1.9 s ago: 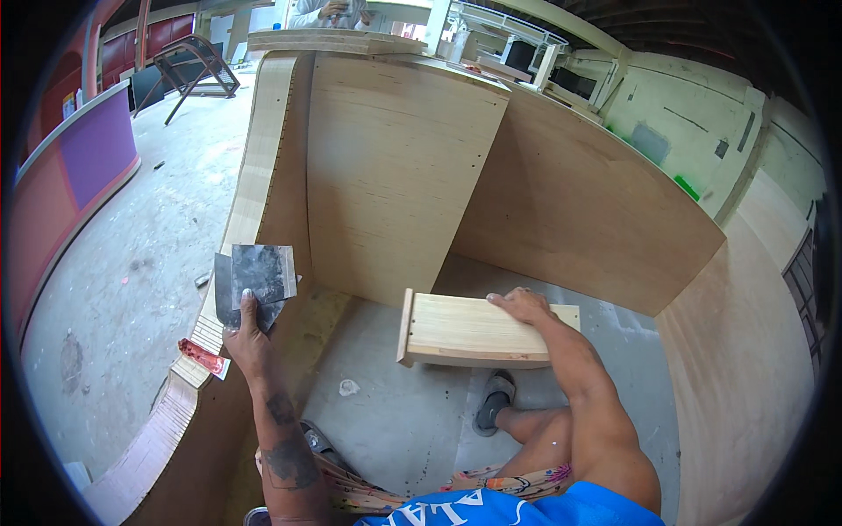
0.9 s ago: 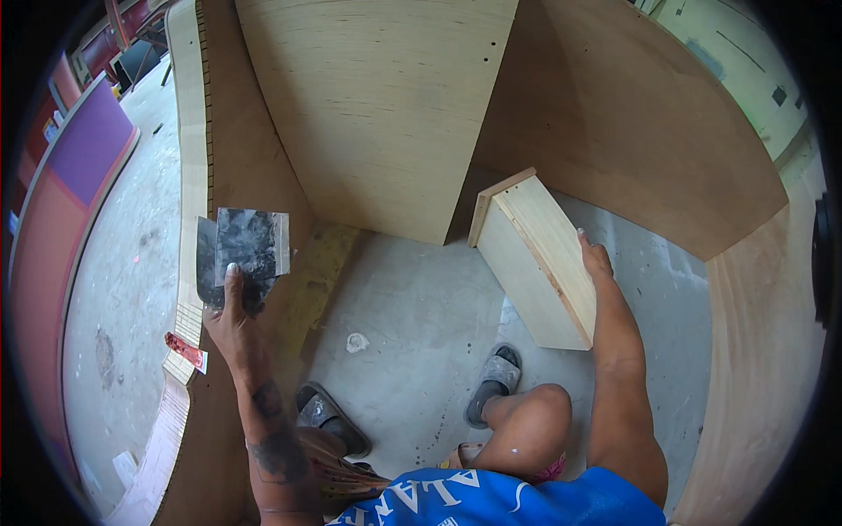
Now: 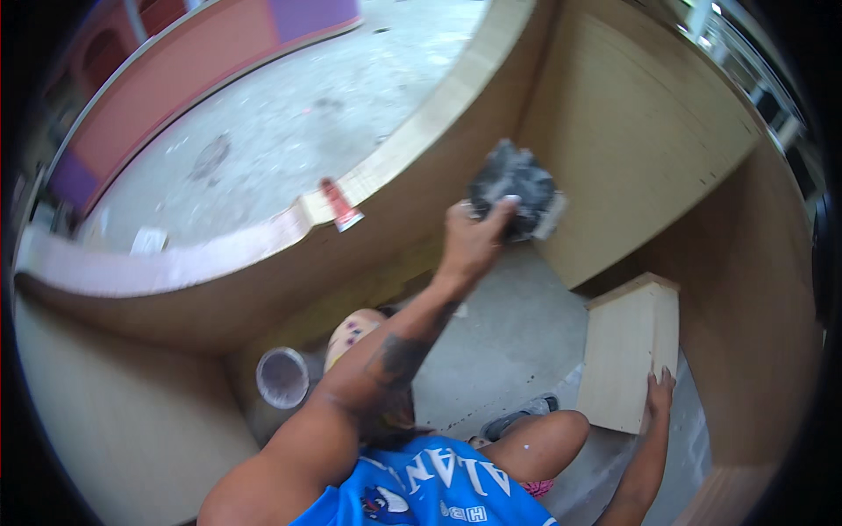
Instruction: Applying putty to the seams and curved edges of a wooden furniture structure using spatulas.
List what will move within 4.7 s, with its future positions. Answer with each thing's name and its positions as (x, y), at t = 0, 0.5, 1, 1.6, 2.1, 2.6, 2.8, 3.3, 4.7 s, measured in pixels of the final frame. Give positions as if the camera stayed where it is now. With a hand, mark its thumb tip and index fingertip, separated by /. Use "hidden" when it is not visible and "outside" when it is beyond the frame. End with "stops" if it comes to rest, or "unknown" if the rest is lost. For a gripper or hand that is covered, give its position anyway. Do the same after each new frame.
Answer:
open can of putty: (286, 377) (286, 377) (286, 377) (302, 374) (316, 380) (276, 354) (246, 339) (368, 312) (478, 291)
small metal scraper with wooden grip: (529, 195) (383, 188) (240, 345) (258, 378) (267, 363) (243, 333) (232, 288) (400, 171) (418, 185)
large dark metal scraper blade: (497, 188) (340, 191) (229, 360) (250, 388) (257, 377) (228, 346) (213, 308) (356, 175) (391, 165)
left hand: (511, 199)/(517, 202) (344, 206)/(359, 200) (229, 367)/(233, 359) (254, 389)/(258, 384) (262, 375)/(275, 372) (236, 345)/(254, 333) (217, 309)/(235, 297) (358, 187)/(376, 189) (386, 177)/(393, 180)
right hand: (653, 374)/(666, 366) (533, 334)/(529, 310) (300, 299)/(313, 287) (312, 321)/(331, 340) (311, 335)/(308, 357) (283, 296)/(290, 313) (299, 292)/(291, 295) (562, 290)/(471, 246) (421, 391)/(438, 382)

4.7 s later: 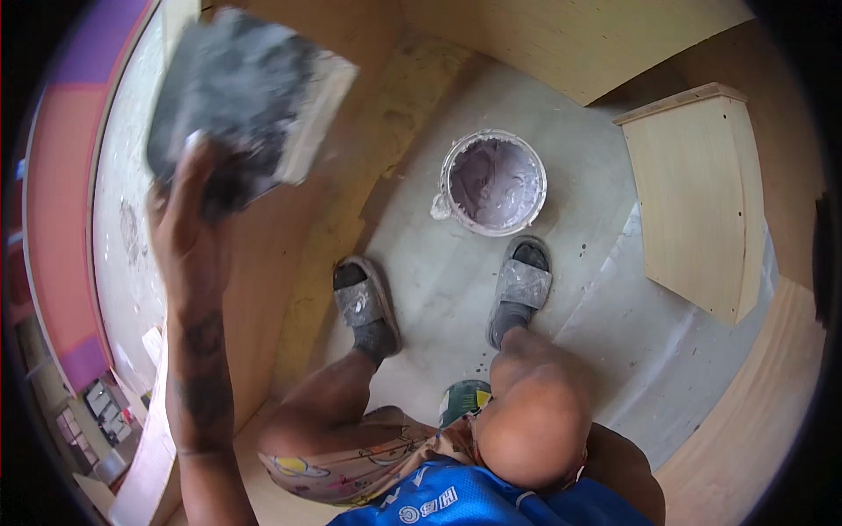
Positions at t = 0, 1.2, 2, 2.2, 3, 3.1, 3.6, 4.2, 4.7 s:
small metal scraper with wooden grip: (270, 103) (407, 200) (419, 87) (390, 73) hidden outside hidden outside outside
large dark metal scraper blade: (188, 125) (311, 181) (346, 96) (284, 106) (163, 303) (151, 237) hidden (142, 130) (165, 78)
left hand: (194, 155)/(217, 142) (330, 235)/(335, 197) (362, 117)/(383, 115) (298, 140)/(331, 117) (149, 352)/(197, 294) (113, 300)/(183, 241) unknown
right hand: (492, 400)/(508, 370) (476, 309)/(481, 299) (554, 272)/(557, 265) (599, 293)/(598, 288) unknown

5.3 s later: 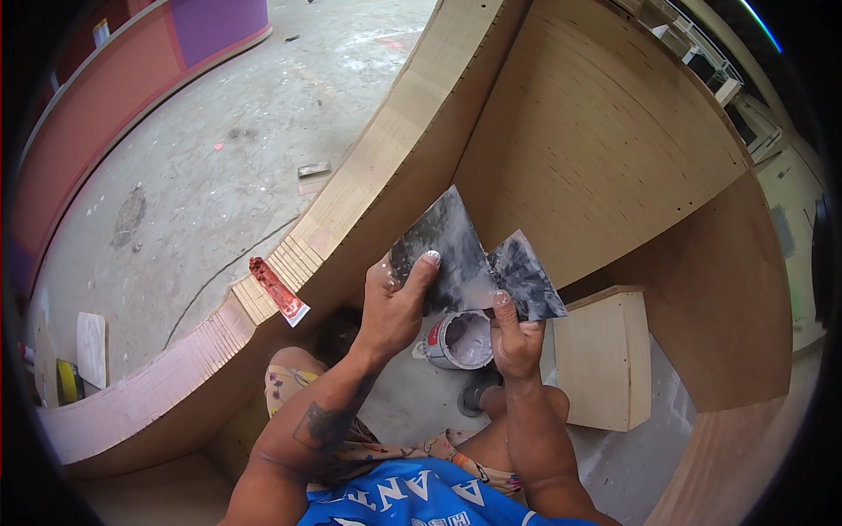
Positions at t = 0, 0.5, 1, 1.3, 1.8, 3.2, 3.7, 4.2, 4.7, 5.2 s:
small metal scraper with wooden grip: (525, 279) (533, 270) (507, 277) (504, 273) (506, 276) (497, 286) (506, 273) (507, 277) (511, 285) (502, 294)
large dark metal scraper blade: (442, 256) (447, 248) (437, 254) (433, 250) (434, 250) (433, 260) (432, 251) (404, 240) (426, 247) (424, 257)
left hand: (433, 256)/(442, 254) (436, 250)/(445, 248) (429, 257)/(433, 254) (423, 251)/(429, 250) (421, 249)/(431, 248) (431, 261)/(436, 263) (423, 251)/(429, 257) (391, 236)/(403, 239) (412, 247)/(424, 247) (418, 255)/(427, 257)
right hand: (499, 298)/(496, 281) (512, 289)/(510, 268) (490, 298)/(481, 288) (480, 300)/(472, 285) (485, 296)/(486, 268) (480, 302)/(472, 296) (488, 291)/(482, 280) (492, 298)/(495, 270) (483, 295)/(489, 263) (479, 307)/(474, 277)

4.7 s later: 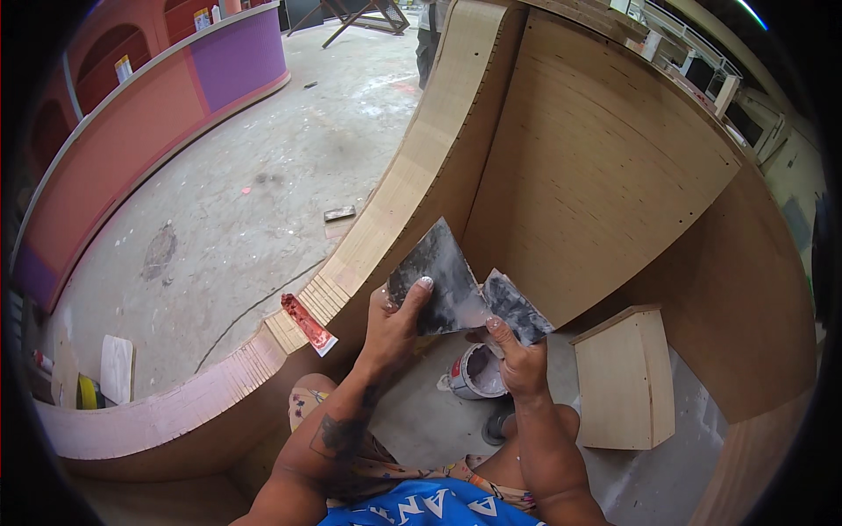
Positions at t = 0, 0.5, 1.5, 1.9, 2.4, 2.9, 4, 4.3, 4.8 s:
small metal scraper with wooden grip: (517, 310) (508, 319) (505, 319) (501, 310) (492, 301) (500, 296) (498, 315) stops
right hand: (491, 321)/(496, 292) (486, 331)/(482, 305) (484, 326)/(484, 292) (482, 320)/(487, 294) (486, 320)/(487, 296) (502, 313)/(499, 290) (482, 331)/(485, 306) (483, 327)/(489, 294) (480, 331)/(487, 294)

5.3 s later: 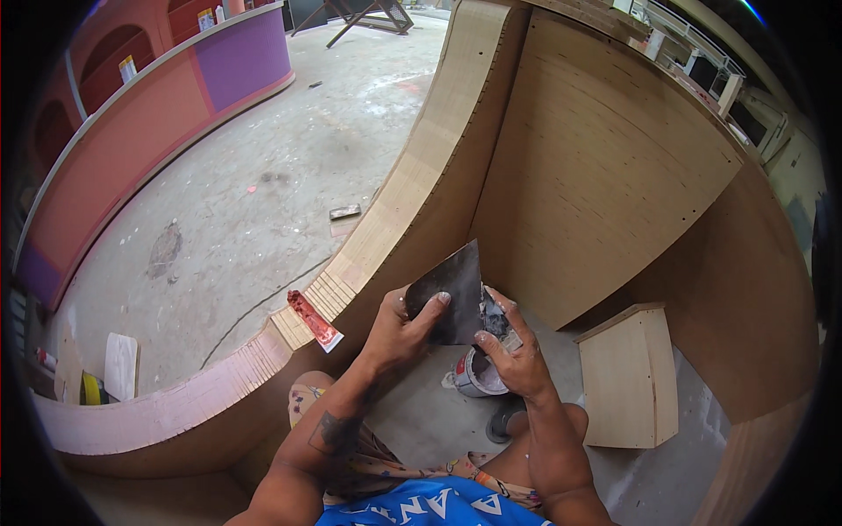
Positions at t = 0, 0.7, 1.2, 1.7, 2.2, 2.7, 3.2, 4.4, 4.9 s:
small metal scraper with wooden grip: (497, 320) (488, 311) (480, 312) (476, 312) (466, 305) (478, 297) (470, 287) (565, 238) (597, 459)
large dark metal scraper blade: (446, 296) (431, 285) (428, 288) (417, 289) (390, 262) (422, 295) (451, 302) (396, 300) (450, 317)
left hand: (447, 295)/(452, 298) (427, 284)/(433, 285) (428, 287)/(432, 285) (413, 287)/(420, 288) (381, 273)/(389, 265) (424, 309)/(424, 294) (438, 325)/(436, 301) (399, 308)/(391, 301) (451, 322)/(445, 315)
right hand: (481, 336)/(489, 294) (473, 329)/(472, 300) (473, 325)/(469, 309) (473, 320)/(467, 316) (477, 307)/(478, 286) (482, 298)/(483, 275) (469, 292)/(469, 274) (572, 238)/(569, 232) (597, 461)/(598, 459)

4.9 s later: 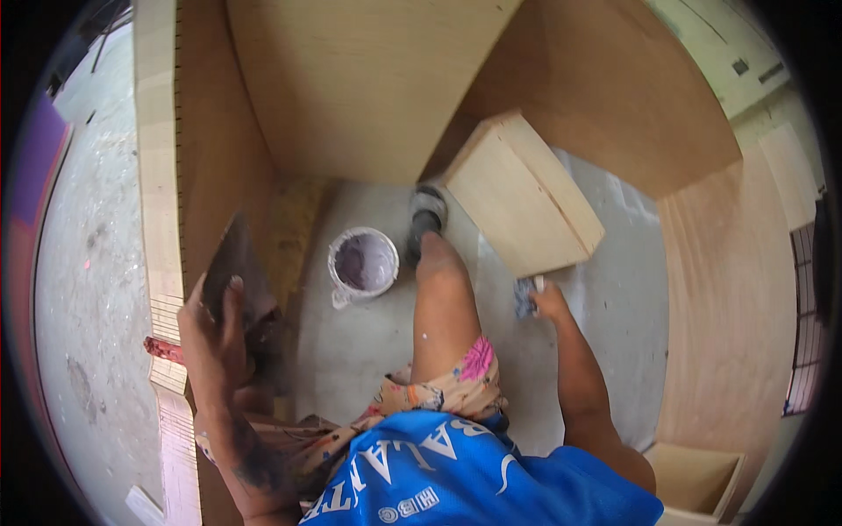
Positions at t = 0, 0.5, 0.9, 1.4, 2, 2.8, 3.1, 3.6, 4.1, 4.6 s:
small metal scraper with wooden grip: (529, 296) (583, 233) (522, 321) (497, 229) (363, 256) (366, 276) (368, 273) (366, 276) (363, 273) (371, 255)
large dark metal scraper blade: (237, 279) (232, 272) (232, 275) (241, 224) (186, 233) (182, 246) (195, 233) (204, 230) (210, 228) (218, 248)
left hand: (236, 287)/(235, 279) (228, 278)/(227, 273) (230, 277)/(231, 269) (230, 219)/(241, 230) (186, 244)/(193, 245) (185, 259)/(187, 256) (193, 249)/(196, 250) (201, 240)/(206, 252) (209, 237)/(212, 244) (209, 242)/(218, 250)
right hand: (529, 298)/(531, 294) (583, 235)/(585, 231) (524, 318)/(534, 311) (502, 230)/(500, 215) (365, 264)/(369, 252) (367, 270)/(373, 268) (365, 271)/(369, 270) (358, 270)/(358, 266) (352, 271)/(353, 268) (381, 253)/(386, 243)

